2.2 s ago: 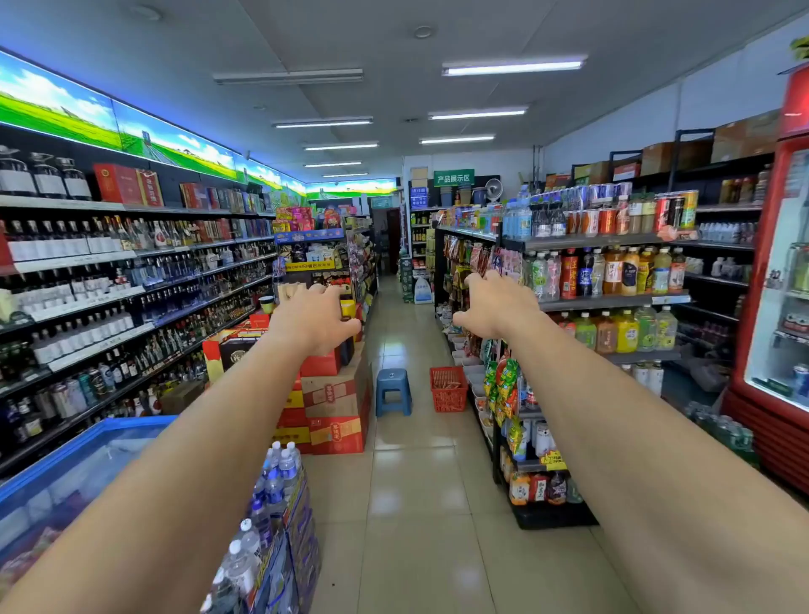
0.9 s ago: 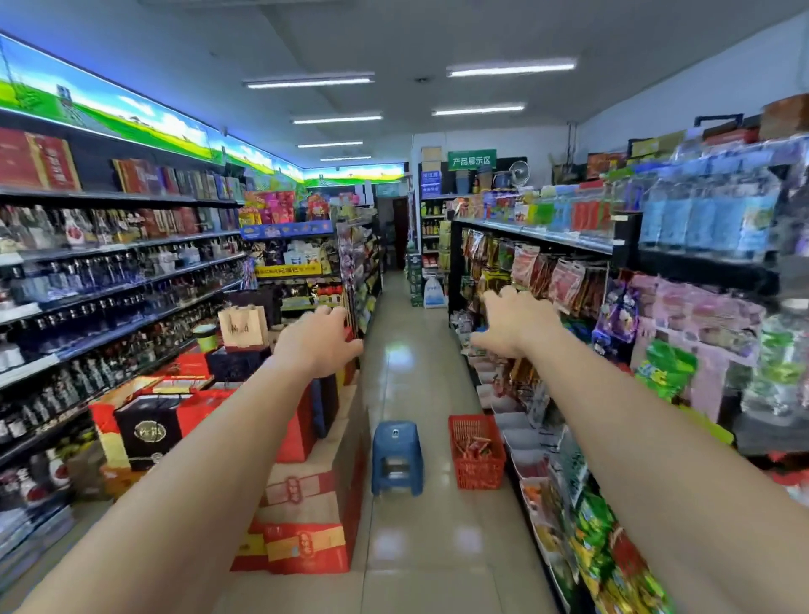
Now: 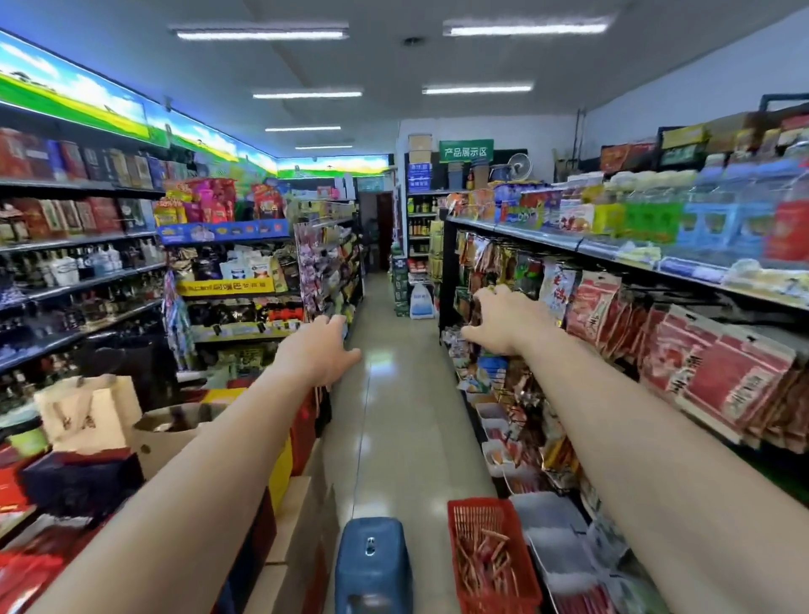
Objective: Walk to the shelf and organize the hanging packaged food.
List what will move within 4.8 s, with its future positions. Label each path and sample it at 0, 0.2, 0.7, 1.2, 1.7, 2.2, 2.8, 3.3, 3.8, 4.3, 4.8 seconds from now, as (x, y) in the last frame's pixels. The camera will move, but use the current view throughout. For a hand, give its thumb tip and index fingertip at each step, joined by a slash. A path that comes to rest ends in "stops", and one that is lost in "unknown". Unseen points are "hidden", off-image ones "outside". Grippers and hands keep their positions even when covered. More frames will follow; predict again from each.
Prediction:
left hand: (362, 349)/(342, 322) (389, 329)/(374, 303) (407, 287)/(395, 276) (411, 275)/(404, 265) (443, 265)/(438, 259) (461, 266)/(459, 259) (499, 281)/(505, 277) (531, 318)/(544, 312) (536, 351)/(551, 347) (543, 418)/(558, 412) (529, 446)/(541, 435)
right hand: (462, 328)/(479, 301) (465, 305)/(478, 291) (454, 271)/(464, 261) (448, 264)/(456, 257) (472, 260)/(481, 255) (479, 264)/(488, 258) (511, 279)/(526, 272) (539, 326)/(561, 322) (545, 362)/(567, 365) (552, 439)/(574, 442) (537, 471)/(554, 475)

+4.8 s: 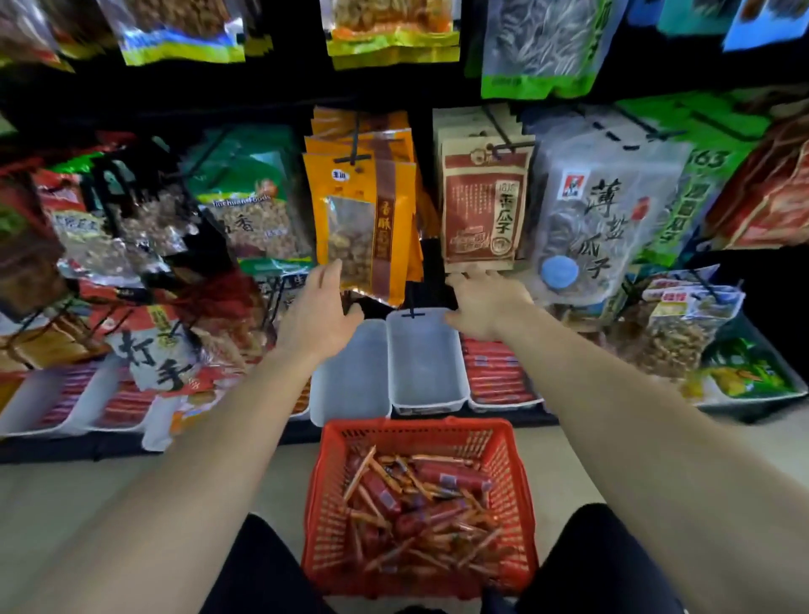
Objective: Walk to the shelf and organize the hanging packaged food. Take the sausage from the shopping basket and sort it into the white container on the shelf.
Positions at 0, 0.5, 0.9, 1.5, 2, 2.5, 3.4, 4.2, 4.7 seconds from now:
thick red sausage: (432, 515) (432, 515) (432, 515) (432, 515) (440, 516) (409, 500) (339, 377) (338, 391) (338, 391)
thick red sausage: (453, 476) (453, 476) (453, 476) (453, 476) (446, 476) (446, 473) (373, 384) (355, 389) (355, 389)
left hand: (357, 302)/(335, 258) (360, 425)/(346, 378) (401, 492)/(389, 457) (420, 517)/(406, 492) (435, 525)/(423, 505) (407, 514)/(393, 511) (341, 388)/(329, 388) (324, 414)/(321, 407) (381, 493)/(375, 491)
right hand: (445, 312)/(454, 282) (442, 421)/(450, 377) (456, 492)/(467, 452) (455, 513)/(465, 489) (449, 489)/(455, 462) (446, 489)/(456, 474) (365, 395)/(378, 385) (361, 403)/(360, 404) (432, 479)/(431, 475)

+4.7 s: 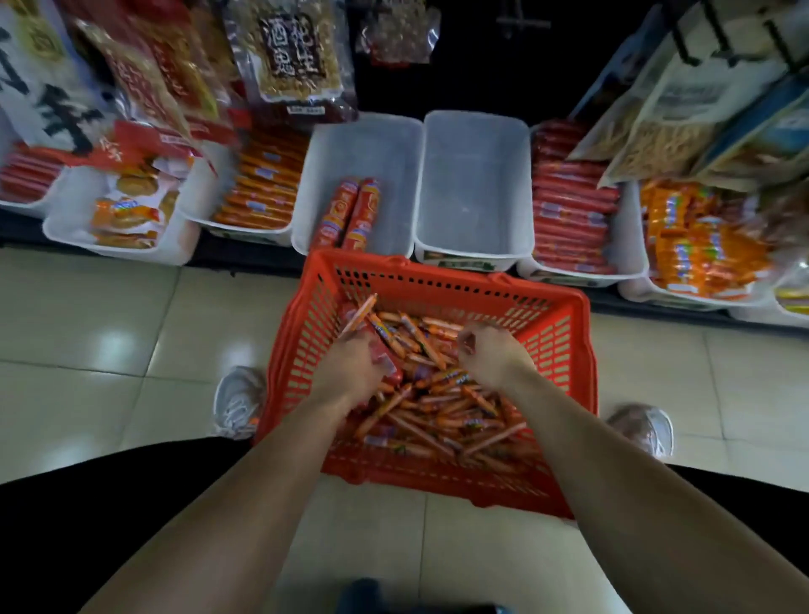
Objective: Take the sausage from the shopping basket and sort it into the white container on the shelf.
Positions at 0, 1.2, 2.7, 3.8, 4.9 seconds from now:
bunch of thin orange sausages: hidden hidden (421, 347) (387, 216) (469, 241)
bunch of thin orange sausages: hidden hidden (481, 345) (464, 251) (464, 251)
left hand: (384, 355)/(375, 351) (429, 446)/(434, 422) (432, 364)/(420, 343) (391, 227)/(388, 212) (430, 315)/(431, 300)
right hand: (459, 351)/(456, 346) (474, 457)/(468, 415) (470, 365)/(481, 361) (466, 225)/(471, 206) (524, 312)/(519, 298)

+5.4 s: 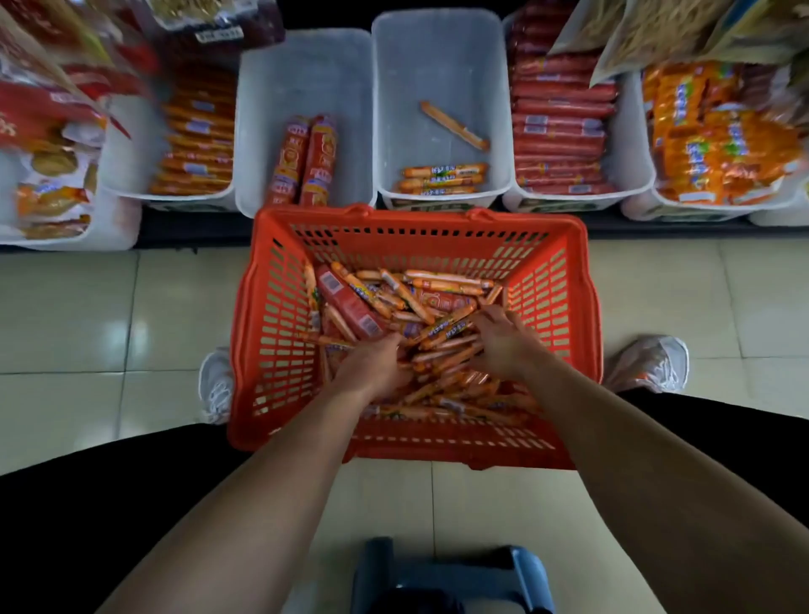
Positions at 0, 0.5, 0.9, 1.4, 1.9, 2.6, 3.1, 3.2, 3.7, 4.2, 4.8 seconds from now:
bunch of thin orange sausages: hidden hidden hidden hidden hidden (366, 342) (371, 347) (369, 345) (380, 355) (392, 362) (379, 336)
bunch of thin orange sausages: hidden hidden hidden hidden hidden (435, 340) (428, 335) (425, 335) (438, 362) (439, 357) (438, 287)
left hand: (416, 371)/(405, 341) (409, 385)/(407, 359) (410, 400)/(407, 375) (404, 415)/(408, 390) (404, 419)/(406, 405) (363, 365)/(353, 351) (370, 365)/(360, 352) (367, 365)/(359, 352) (381, 373)/(365, 358) (380, 386)/(376, 365) (376, 365)/(364, 345)
right hand: (468, 363)/(469, 315) (447, 391)/(445, 344) (451, 412)/(443, 357) (471, 425)/(454, 368) (457, 413)/(438, 352) (442, 387)/(443, 325) (425, 357)/(438, 328) (429, 360)/(437, 332) (446, 379)/(437, 346) (445, 374)/(439, 354) (437, 309)/(450, 297)

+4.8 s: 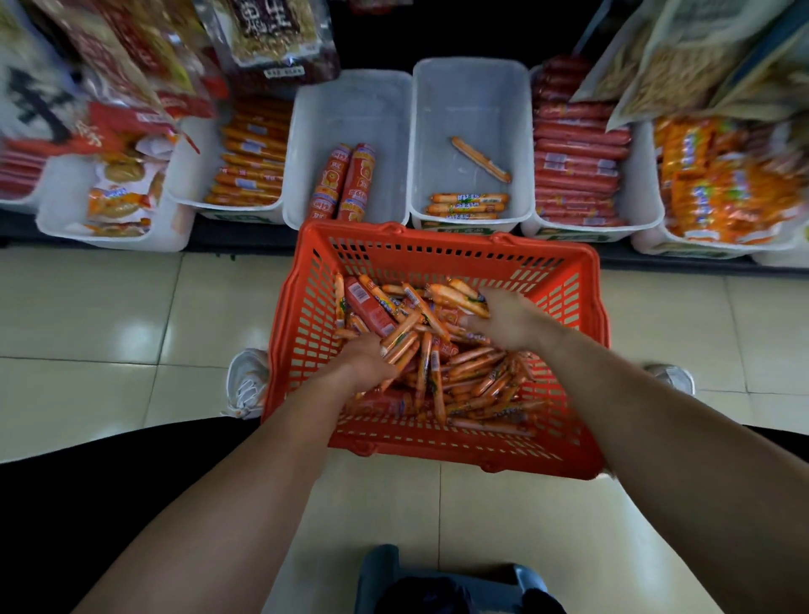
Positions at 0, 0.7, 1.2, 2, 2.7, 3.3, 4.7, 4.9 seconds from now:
bunch of thin orange sausages: (401, 343) (399, 196) (395, 176) (460, 181) (460, 181) (460, 181) (460, 181) hidden
bunch of thin orange sausages: (459, 301) (498, 186) (483, 159) stops
bunch of thin orange sausages: hidden hidden hidden hidden hidden hidden (404, 258) (383, 209)
bunch of thin orange sausages: hidden hidden hidden hidden hidden hidden (484, 264) (495, 187)
left hand: (399, 368)/(388, 349) (392, 215)/(385, 199) (394, 191)/(384, 174) (445, 184)/(443, 163) (417, 343)/(415, 324) (452, 382)/(426, 353) (400, 273)/(399, 260) (377, 222)/(374, 199)
right hand: (459, 319)/(471, 309) (506, 205)/(517, 194) (483, 169)/(487, 154) (532, 212)/(529, 205) (493, 334)/(491, 324) (473, 377)/(475, 336) (481, 284)/(486, 281) (491, 204)/(496, 196)

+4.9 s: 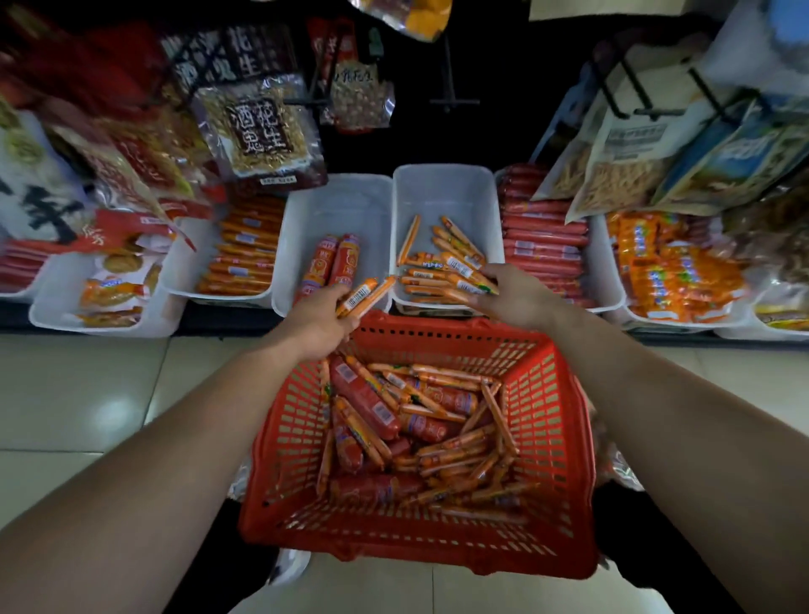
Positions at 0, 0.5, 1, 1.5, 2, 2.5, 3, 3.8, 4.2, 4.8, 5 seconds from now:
bunch of thin orange sausages: (365, 297) (387, 273) (442, 278) stops
bunch of thin orange sausages: (466, 281) (447, 292) stops
thin orange sausage: (408, 239) (408, 239) (408, 239) (415, 225) (447, 240) (458, 256) (461, 257) hidden hidden hidden hidden
left hand: (359, 314)/(357, 292) (378, 285)/(380, 271) (447, 275)/(447, 259) (424, 250)/(420, 212) (429, 254)/(438, 236) (458, 259)/(466, 222) (466, 260)/(470, 224) (434, 289)/(435, 282) (399, 433)/(387, 420) (369, 428)/(382, 391) (379, 435)/(383, 394)
right hand: (463, 297)/(468, 288) (476, 279)/(472, 270) (505, 278)/(500, 267) (518, 284)/(518, 268) (507, 271)/(503, 256) (501, 269)/(505, 253) (501, 268)/(505, 253) (506, 293)/(504, 274) (484, 421)/(482, 401) (418, 435)/(423, 410) (426, 446)/(437, 416)

